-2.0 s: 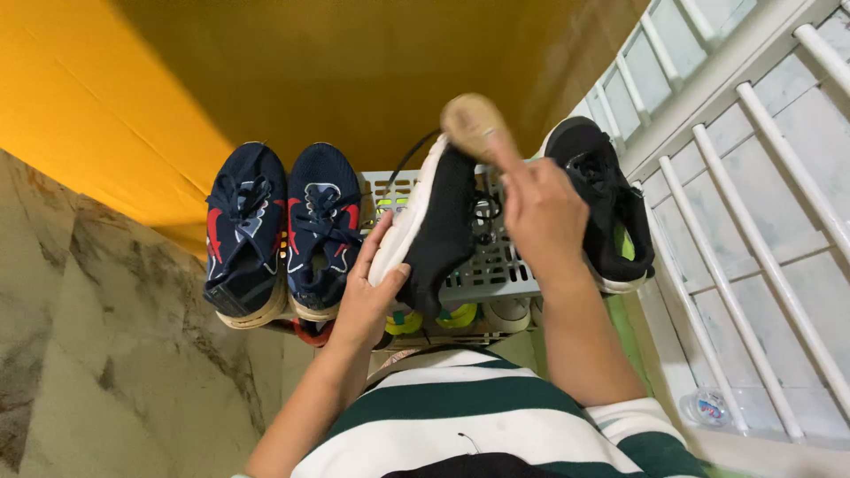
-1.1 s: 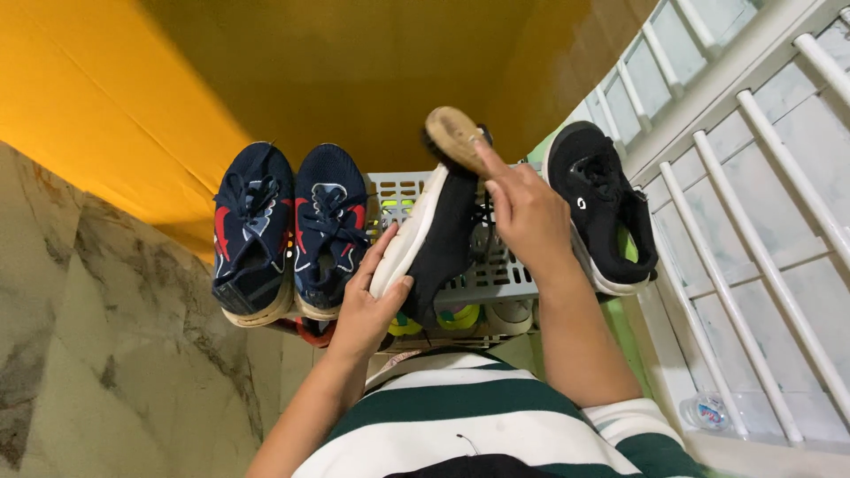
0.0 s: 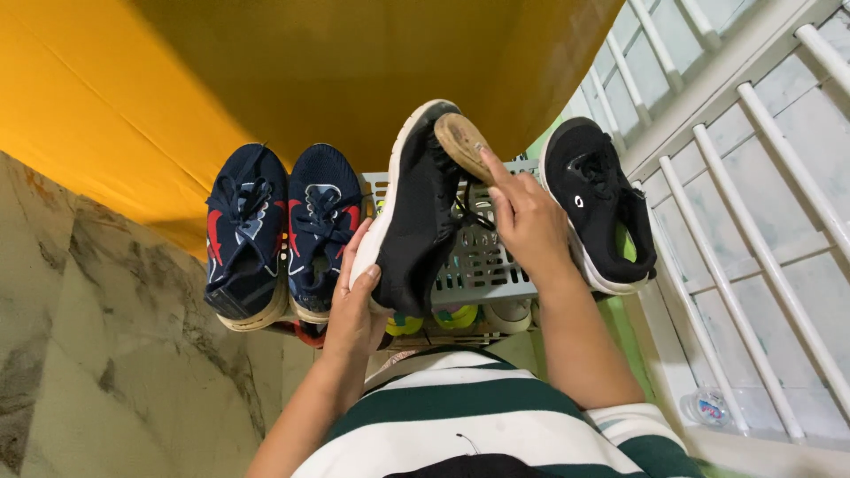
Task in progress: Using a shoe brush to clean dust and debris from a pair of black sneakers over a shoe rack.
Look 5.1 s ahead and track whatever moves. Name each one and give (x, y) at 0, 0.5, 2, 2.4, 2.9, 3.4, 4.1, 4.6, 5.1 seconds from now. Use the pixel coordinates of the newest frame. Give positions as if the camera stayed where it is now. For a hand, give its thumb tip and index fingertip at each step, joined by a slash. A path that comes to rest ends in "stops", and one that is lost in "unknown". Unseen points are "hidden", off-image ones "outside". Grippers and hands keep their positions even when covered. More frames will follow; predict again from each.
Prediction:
black sneaker with white sole: (412, 212) (418, 228) (425, 246) (411, 239) (410, 239) (398, 225) (415, 210) (410, 225) (418, 235)
wooden shoe brush: (469, 150) (418, 207) (458, 157) (431, 200) (434, 183) (454, 208) (403, 237) (446, 179) (442, 202)
left hand: (377, 271)/(372, 220) (395, 280)/(377, 229) (398, 290)/(390, 243) (377, 273)/(374, 237) (376, 280)/(379, 251) (358, 261)/(366, 238) (405, 278)/(383, 240) (393, 273)/(364, 228) (387, 270)/(376, 232)
right hand: (494, 192)/(486, 152) (456, 241)/(428, 203) (485, 199)/(472, 157) (476, 231)/(464, 192) (461, 218)/(445, 180) (487, 245)/(483, 201) (440, 265)/(422, 226) (474, 213)/(458, 177) (491, 228)/(474, 185)

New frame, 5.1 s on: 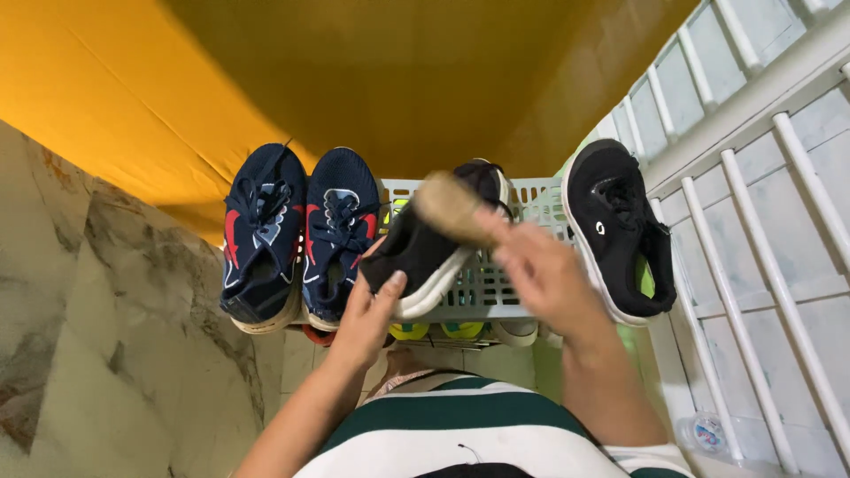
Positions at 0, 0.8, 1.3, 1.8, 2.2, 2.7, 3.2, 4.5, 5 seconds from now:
black sneaker with white sole: (433, 244) (448, 237) (445, 230) (445, 230) (437, 222) (418, 215) (422, 237) (440, 218) (399, 186)
wooden shoe brush: (462, 215) (505, 194) (505, 197) (499, 197) (515, 181) (464, 186) (496, 139) (497, 157) (552, 149)
left hand: (400, 278)/(391, 239) (416, 293)/(395, 236) (397, 290)/(392, 224) (457, 255)/(422, 213) (424, 218)/(402, 199) (407, 224)/(391, 215) (407, 229)/(394, 214) (441, 228)/(427, 209) (445, 224)/(450, 198)
right hand: (510, 246)/(497, 202) (527, 230)/(518, 191) (531, 234)/(521, 194) (527, 234)/(513, 196) (540, 224)/(531, 182) (491, 230)/(478, 190) (524, 183)/(520, 139) (513, 208)/(514, 163) (558, 201)/(575, 158)

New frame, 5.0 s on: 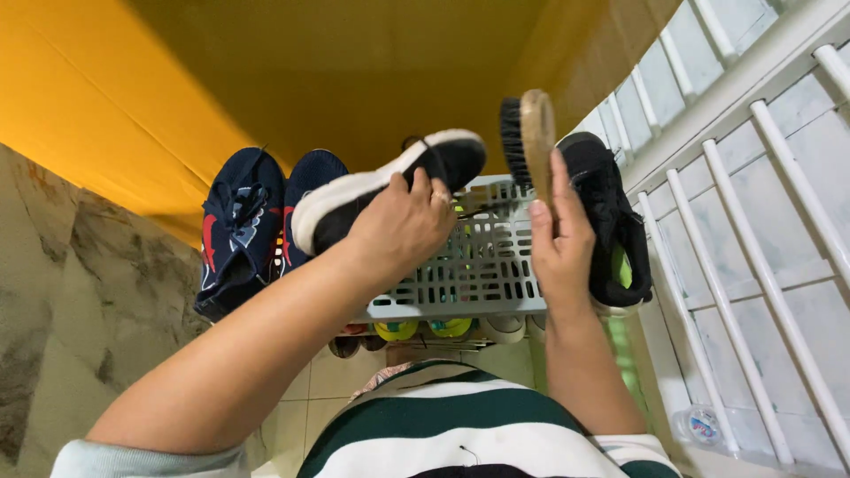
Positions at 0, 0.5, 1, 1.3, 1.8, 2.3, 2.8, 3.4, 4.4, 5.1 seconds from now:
black sneaker with white sole: (385, 189) (375, 209) (379, 212) (384, 208) (387, 226) (387, 216) (437, 218) (421, 217) (395, 156) (392, 211)
wooden shoe brush: (534, 149) (470, 165) (417, 177) (516, 135) (453, 172) (471, 157) (440, 155) (395, 165) (429, 134) (424, 184)
left hand: (432, 225)/(436, 199) (423, 239)/(422, 218) (420, 250)/(422, 229) (409, 242)/(414, 224) (409, 194)/(393, 154) (403, 183)/(398, 164) (422, 194)/(408, 177) (407, 199)/(399, 180) (389, 179)/(364, 128) (367, 242)/(333, 117)
right hand: (542, 200)/(556, 157) (488, 206)/(472, 164) (459, 213)/(431, 181) (540, 188)/(525, 151) (474, 214)/(465, 173) (491, 207)/(491, 159) (471, 207)/(459, 161) (442, 209)/(419, 166) (459, 185)/(451, 135) (463, 225)/(444, 179)

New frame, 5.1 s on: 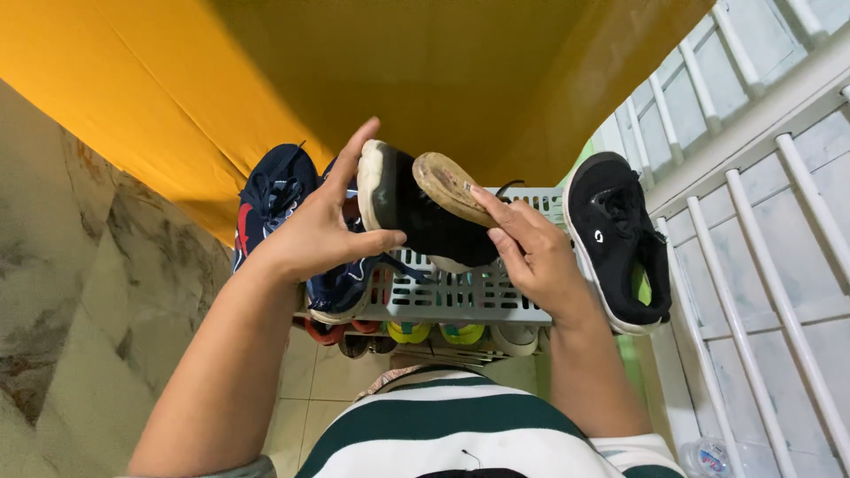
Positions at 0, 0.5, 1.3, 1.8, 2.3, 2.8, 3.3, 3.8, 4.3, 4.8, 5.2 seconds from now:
black sneaker with white sole: (425, 215) (432, 190) (439, 203) (456, 204) (466, 219) (468, 239) (481, 241) (466, 244) (445, 225) (439, 224) (431, 219)
wooden shoe brush: (457, 191) (481, 175) (512, 190) (440, 212) (523, 184) (477, 203) (533, 179) (496, 188) (462, 212) (444, 192) (484, 167)
left hand: (398, 244)/(376, 121) (428, 236)/(363, 166) (433, 258)/(367, 187) (433, 267)/(378, 189) (420, 279)/(403, 206) (406, 303)/(430, 242) (404, 296)/(434, 250) (396, 301)/(420, 247) (408, 286)/(375, 214) (411, 281)/(364, 211) (408, 274)/(356, 207)
right hand: (493, 233)/(478, 187) (502, 224)/(503, 177) (531, 238)/(527, 197) (468, 259)/(460, 214) (541, 233)/(536, 188) (507, 254)/(500, 207) (561, 224)/(555, 184) (522, 228)/(515, 185) (502, 265)/(487, 220) (474, 234)/(459, 188) (510, 216)/(501, 171)

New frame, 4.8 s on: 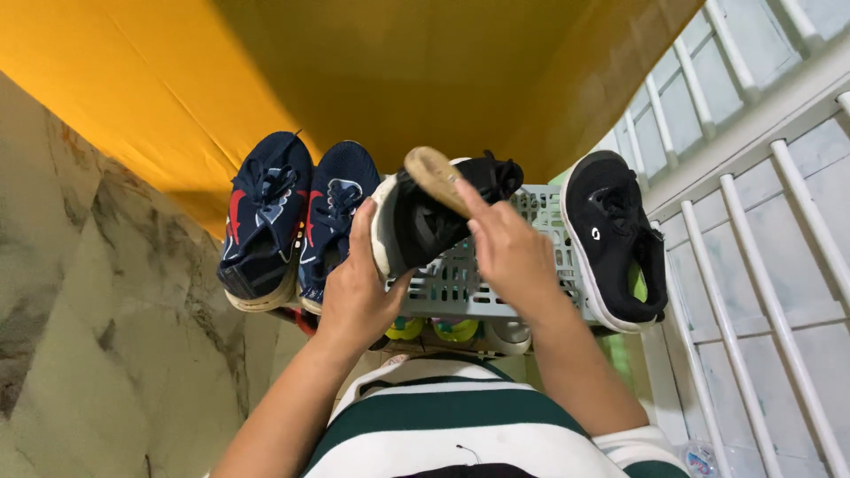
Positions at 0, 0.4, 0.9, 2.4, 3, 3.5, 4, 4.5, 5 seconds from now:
black sneaker with white sole: (438, 215) (431, 209) (425, 213) (430, 196) (424, 198) (429, 201) (427, 200) (444, 187) (441, 192)
wooden shoe brush: (444, 183) (485, 159) (450, 180) (498, 190) (458, 193) (447, 201) (492, 156) (421, 207) (534, 167)
left hand: (408, 273)/(364, 200) (406, 265)/(356, 195) (400, 268)/(347, 200) (423, 257)/(377, 203) (417, 248)/(373, 213) (423, 263)/(383, 219) (421, 258)/(378, 219) (401, 237)/(372, 212) (403, 234)/(374, 213)
right hand: (473, 226)/(459, 180) (509, 208)/(502, 163) (481, 221)/(466, 180) (525, 237)/(514, 193) (485, 234)/(474, 196) (490, 240)/(478, 198) (514, 203)/(505, 162) (454, 251)/(445, 206) (540, 205)/(547, 164)

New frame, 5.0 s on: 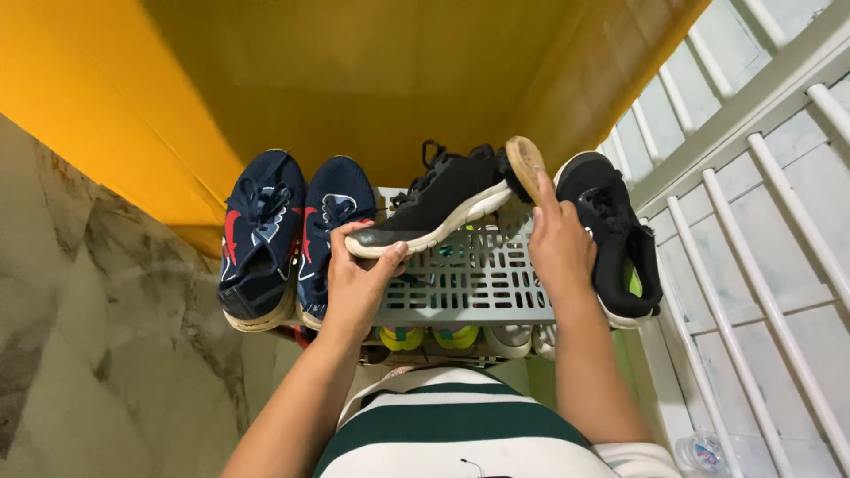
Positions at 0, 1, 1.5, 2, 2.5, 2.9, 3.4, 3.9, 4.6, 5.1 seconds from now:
black sneaker with white sole: (436, 202) (429, 207) (436, 211) (434, 216) (435, 221) (446, 228) (457, 232) stops
wooden shoe brush: (527, 173) (486, 173) (491, 189) (460, 196) (473, 192) (492, 189) (485, 199) (479, 199) (506, 191) (396, 269)
left hand: (400, 246)/(370, 226) (405, 254)/(369, 229) (409, 252)/(376, 229) (411, 262)/(374, 230) (415, 270)/(379, 231) (408, 282)/(388, 229) (407, 282)/(386, 217) (402, 279)/(396, 240) (391, 283)/(385, 240) (394, 295)/(394, 268)
right hand: (535, 210)/(540, 169) (507, 223)/(503, 177) (505, 233)/(503, 192) (495, 244)/(488, 198) (498, 235)/(488, 195) (516, 241)/(511, 197) (511, 245)/(499, 203) (514, 253)/(505, 208) (525, 231)/(521, 190) (453, 302)/(425, 266)

